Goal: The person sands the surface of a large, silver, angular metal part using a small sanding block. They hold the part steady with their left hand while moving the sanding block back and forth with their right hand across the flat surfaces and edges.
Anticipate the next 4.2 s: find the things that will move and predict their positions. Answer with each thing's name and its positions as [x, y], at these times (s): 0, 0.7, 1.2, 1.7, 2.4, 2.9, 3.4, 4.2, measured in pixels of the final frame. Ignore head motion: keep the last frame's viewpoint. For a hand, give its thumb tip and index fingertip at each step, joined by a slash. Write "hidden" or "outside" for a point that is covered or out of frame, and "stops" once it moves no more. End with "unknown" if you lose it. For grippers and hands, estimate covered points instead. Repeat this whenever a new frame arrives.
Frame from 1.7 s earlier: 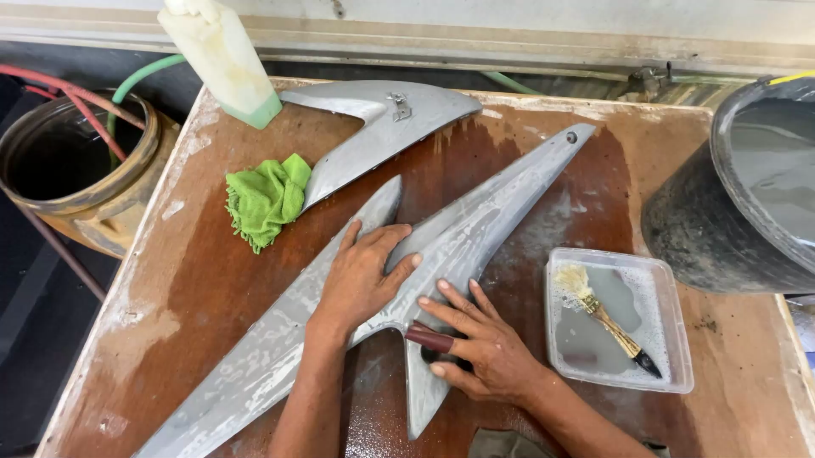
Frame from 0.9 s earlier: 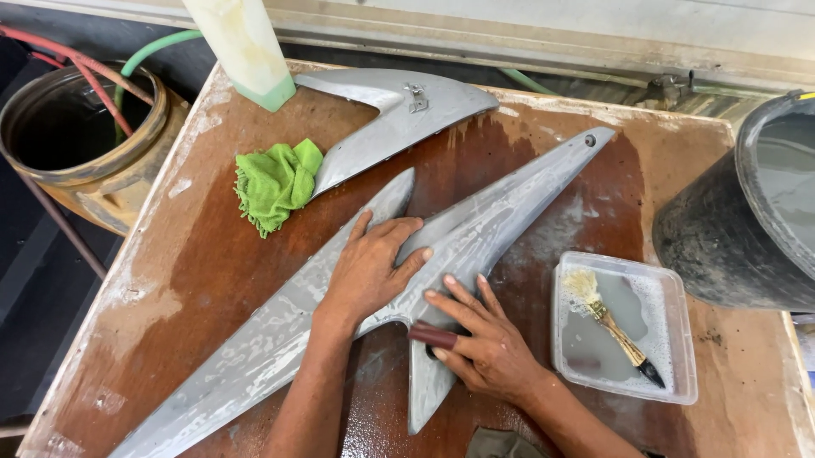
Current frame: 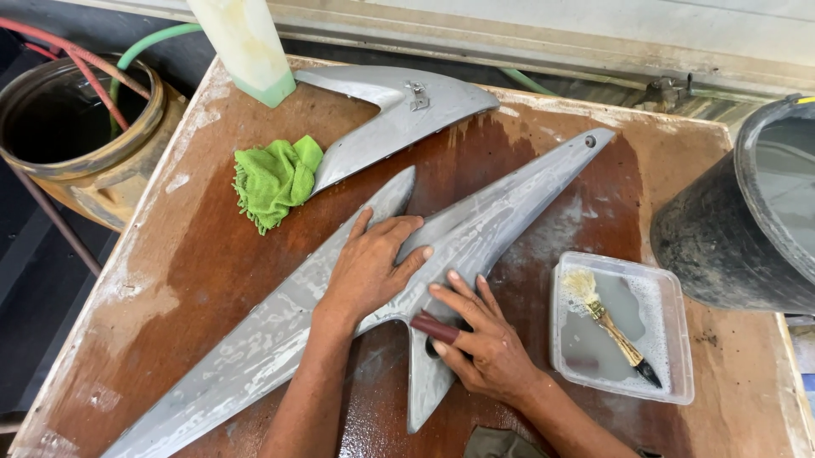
small maroon sanding block: [434, 328] [436, 328] [441, 311] [443, 305] [461, 304] [465, 301] [441, 303] [432, 302]
left hand: [427, 252]/[418, 225] [424, 248]/[418, 226] [423, 246]/[418, 225] [418, 242]/[417, 226] [417, 242]/[417, 226] [416, 243]/[416, 226] [417, 242]/[417, 225] [411, 237]/[416, 221]
right hand: [438, 345]/[424, 334] [439, 346]/[426, 336] [443, 327]/[430, 315] [442, 321]/[432, 304] [452, 316]/[452, 311] [457, 313]/[470, 324] [435, 319]/[433, 315] [430, 315]/[420, 299]

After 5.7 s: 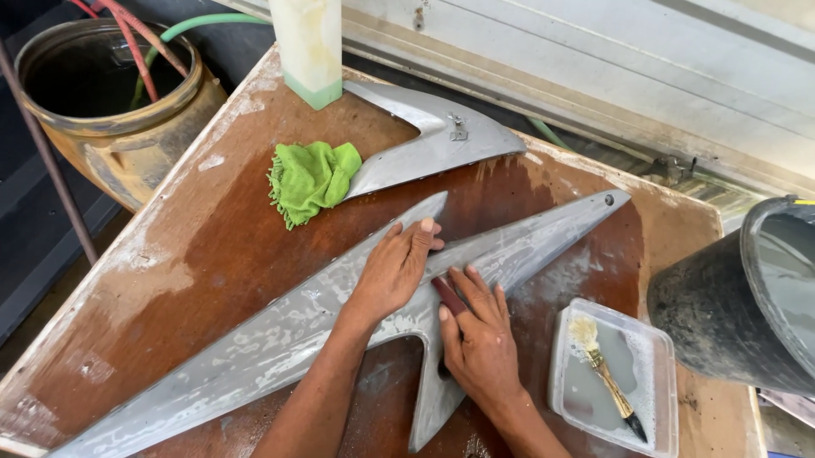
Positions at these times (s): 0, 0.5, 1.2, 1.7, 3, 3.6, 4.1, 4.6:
small maroon sanding block: [450, 296] [431, 312] [448, 296] [419, 316] [419, 318] [440, 298] [414, 320] [441, 301]
right hand: [443, 315]/[440, 311] [429, 323]/[420, 301] [442, 315]/[439, 310] [415, 328]/[409, 315] [412, 331]/[405, 321] [437, 314]/[429, 289] [408, 334]/[402, 320] [439, 318]/[431, 288]

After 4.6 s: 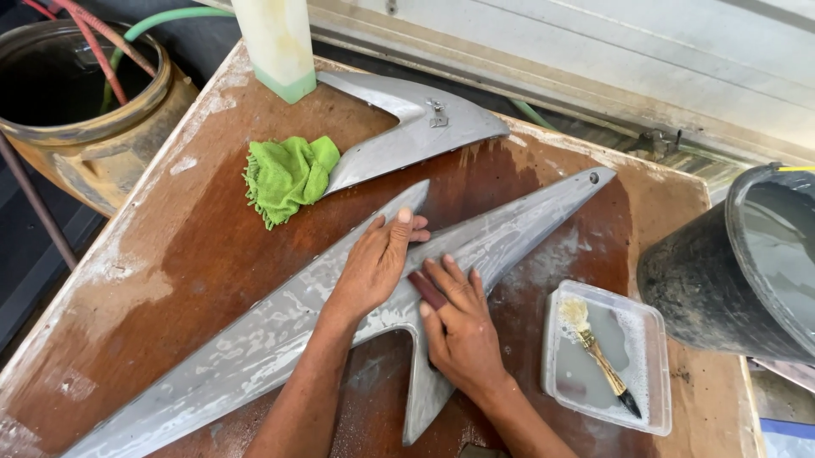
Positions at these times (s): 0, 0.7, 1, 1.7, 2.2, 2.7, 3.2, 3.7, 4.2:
small maroon sanding block: [427, 290] [437, 307] [455, 285] [448, 288] [454, 285] [460, 284] [464, 290] [431, 331] [448, 310]
left hand: [405, 215]/[422, 230] [426, 230]/[427, 227] [431, 233]/[431, 232] stops
right hand: [424, 307]/[416, 277] [433, 324]/[424, 297] [451, 301]/[445, 278] [447, 301]/[437, 278] [452, 300]/[443, 278] [454, 302]/[448, 274] [461, 303]/[451, 282] [431, 346]/[416, 327] [445, 321]/[435, 303]

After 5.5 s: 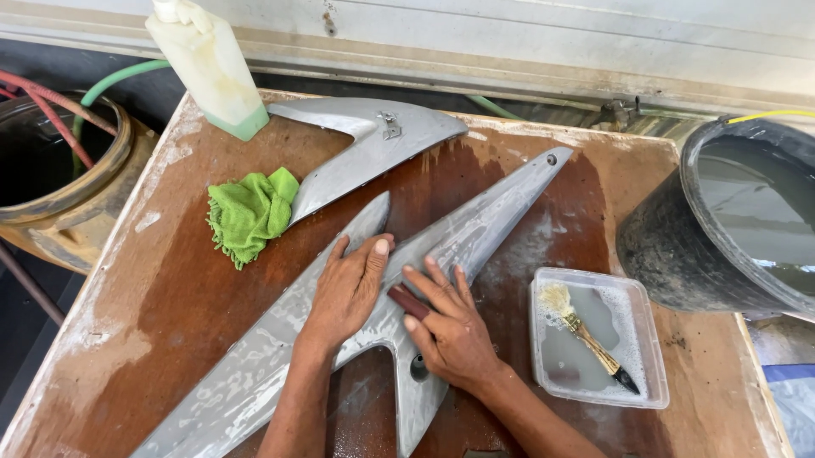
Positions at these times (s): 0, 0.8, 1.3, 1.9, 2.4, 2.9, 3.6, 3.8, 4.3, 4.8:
small maroon sanding block: [409, 303] [447, 262] [446, 263] [409, 305] [420, 320] [424, 313] [411, 338] [435, 288] [434, 282] [437, 281]
left hand: [378, 242]/[390, 241] [380, 242]/[391, 242] [378, 243]/[390, 241] [377, 245]/[386, 240] [378, 243]/[386, 243] [378, 243]/[386, 241] [379, 243]/[388, 241] [378, 242]/[386, 242] [394, 262]/[389, 242] [404, 285]/[398, 248]
right hand: [408, 317]/[394, 290] [443, 276]/[436, 263] [442, 277]/[435, 250] [410, 317]/[394, 303] [420, 335]/[404, 315] [424, 323]/[409, 303] [411, 352]/[392, 335] [430, 304]/[423, 281] [430, 299]/[421, 275] [430, 301]/[435, 308]

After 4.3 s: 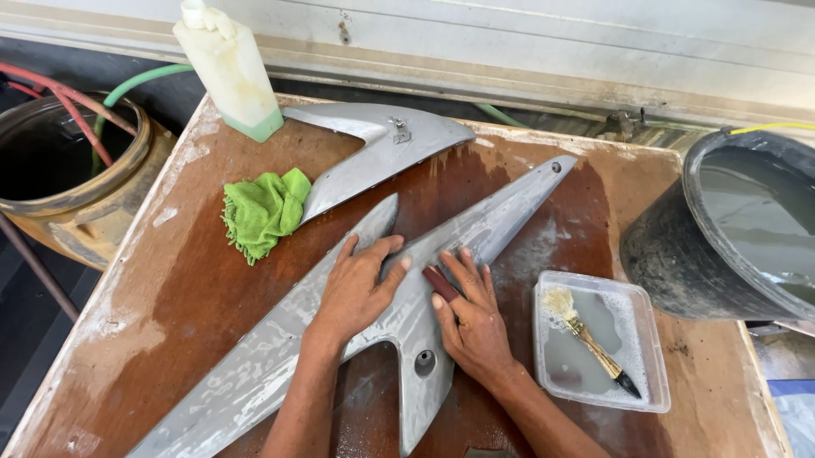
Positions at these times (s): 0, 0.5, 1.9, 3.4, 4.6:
small maroon sanding block: [441, 284] [444, 283] hidden [437, 300] [425, 345]
left hand: [402, 263]/[398, 244] [412, 286]/[406, 250] [562, 388]/[536, 371] [407, 265]/[408, 249] [404, 267]/[407, 252]
right hand: [436, 301]/[428, 277] [437, 302]/[441, 310] [567, 360]/[575, 374] [432, 324]/[427, 289] [422, 361]/[412, 334]

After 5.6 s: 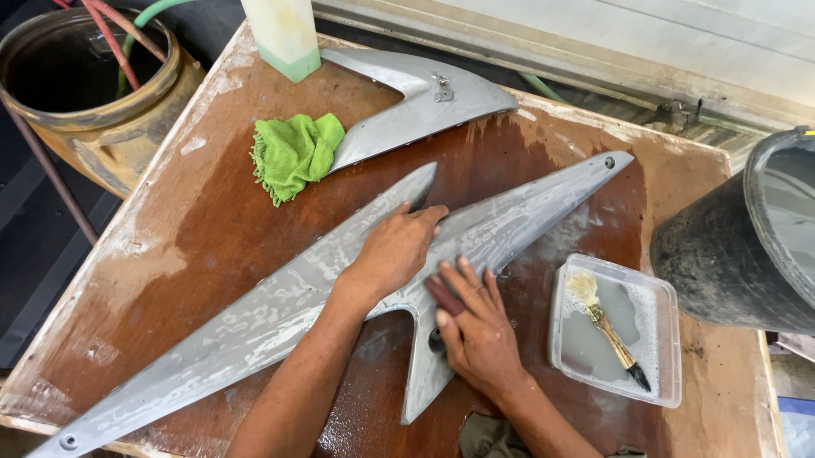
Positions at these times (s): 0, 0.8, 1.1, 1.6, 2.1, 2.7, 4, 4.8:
small maroon sanding block: [444, 295] [454, 278] [427, 305] [442, 294] [425, 300] [438, 277] [443, 276] [462, 260]
left hand: [431, 232]/[439, 211] [427, 220]/[438, 204] [426, 220]/[437, 208] [432, 222]/[446, 213] [442, 204]/[446, 216] stops
right hand: [441, 311]/[431, 289] [450, 295]/[444, 267] [429, 320]/[419, 314] [441, 310]/[427, 278] [426, 319]/[411, 290] [445, 290]/[429, 290] [447, 292]/[438, 298] [463, 277]/[448, 259]

